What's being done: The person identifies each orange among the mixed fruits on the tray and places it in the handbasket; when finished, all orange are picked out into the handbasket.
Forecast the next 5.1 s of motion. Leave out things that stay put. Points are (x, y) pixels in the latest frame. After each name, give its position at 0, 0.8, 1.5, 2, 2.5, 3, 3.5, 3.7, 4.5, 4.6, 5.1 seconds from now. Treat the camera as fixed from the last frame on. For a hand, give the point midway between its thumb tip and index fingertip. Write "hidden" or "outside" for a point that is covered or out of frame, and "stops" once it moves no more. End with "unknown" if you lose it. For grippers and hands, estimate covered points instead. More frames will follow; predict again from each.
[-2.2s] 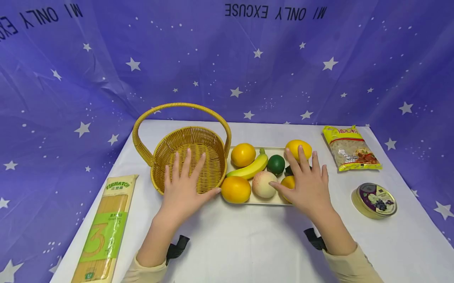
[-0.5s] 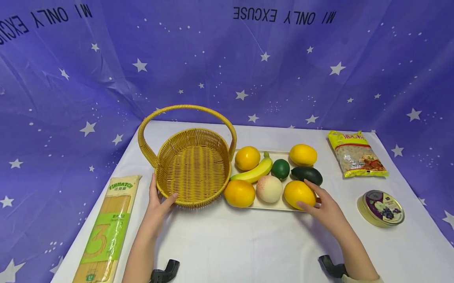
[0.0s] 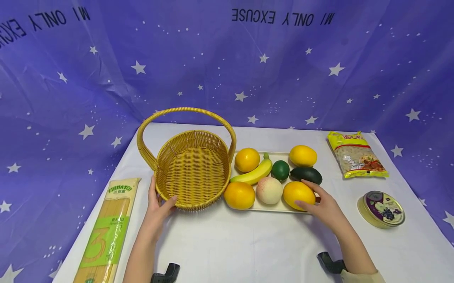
yellow-orange citrus fruit: (299, 196) (288, 182) (236, 174) (200, 177) (182, 184) (181, 189) (181, 189) (181, 189) (186, 189) stops
right hand: (299, 191) (289, 177) (236, 171) (196, 174) (176, 179) (175, 185) (175, 185) (175, 185) (180, 181) (185, 178) (217, 161)

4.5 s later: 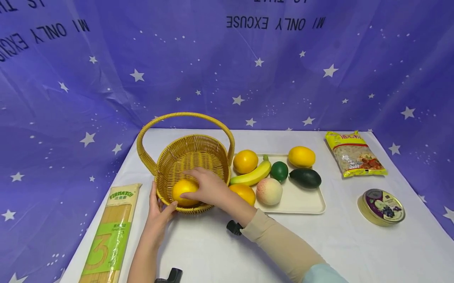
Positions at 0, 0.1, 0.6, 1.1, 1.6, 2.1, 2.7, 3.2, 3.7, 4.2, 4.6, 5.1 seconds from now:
yellow-orange citrus fruit: (302, 157) (302, 157) (302, 157) (302, 157) (302, 157) (302, 157) (301, 158) (299, 157) (301, 156) (295, 150) (279, 151) (256, 158)
right hand: (180, 185) (184, 181) (216, 163) (283, 141) (324, 144) (313, 151) (305, 151) (300, 149) (302, 148) (297, 142) (279, 142) (254, 151)

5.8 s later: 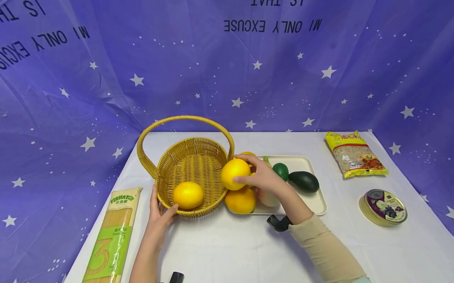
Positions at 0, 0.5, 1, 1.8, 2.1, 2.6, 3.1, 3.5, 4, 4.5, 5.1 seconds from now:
yellow-orange citrus fruit: (236, 175) (225, 181) (215, 180) (210, 186) (210, 186) (211, 189) (212, 188) (213, 187) (211, 180) stops
right hand: (233, 168) (221, 175) (210, 176) (203, 184) (204, 184) (205, 185) (205, 185) (210, 184) (233, 183) (252, 186) (245, 191)

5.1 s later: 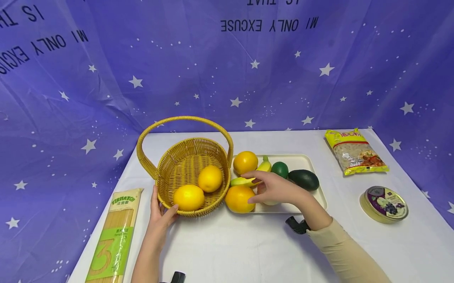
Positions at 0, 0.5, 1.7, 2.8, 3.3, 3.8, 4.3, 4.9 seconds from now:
orange: (240, 199) (240, 198) (239, 197) (232, 185) (201, 177) (182, 171) (178, 168) (179, 176)
right hand: (244, 190) (236, 196) (234, 198) (226, 184) (194, 175) (175, 169) (172, 166) (176, 171)

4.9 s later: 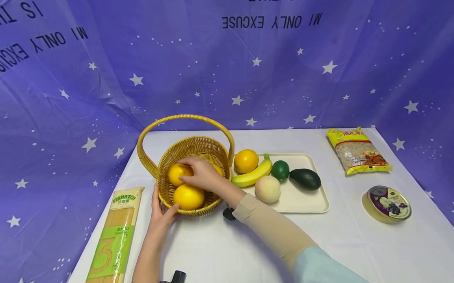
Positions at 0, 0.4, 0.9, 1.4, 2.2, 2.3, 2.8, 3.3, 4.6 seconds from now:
right hand: (176, 170) (183, 172) (217, 163) (257, 144) (254, 152) (253, 152) (250, 153) (246, 154) (243, 157)

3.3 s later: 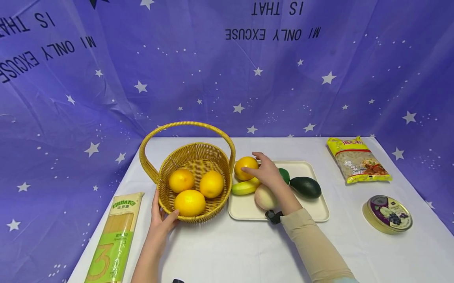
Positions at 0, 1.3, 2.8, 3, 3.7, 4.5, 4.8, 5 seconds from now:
orange: (246, 168) (246, 168) (252, 165) (253, 164) (248, 167) (215, 179) (204, 168) (202, 164)
right hand: (247, 161) (243, 164) (252, 160) (253, 160) (248, 163) (214, 173) (203, 164) (201, 160)

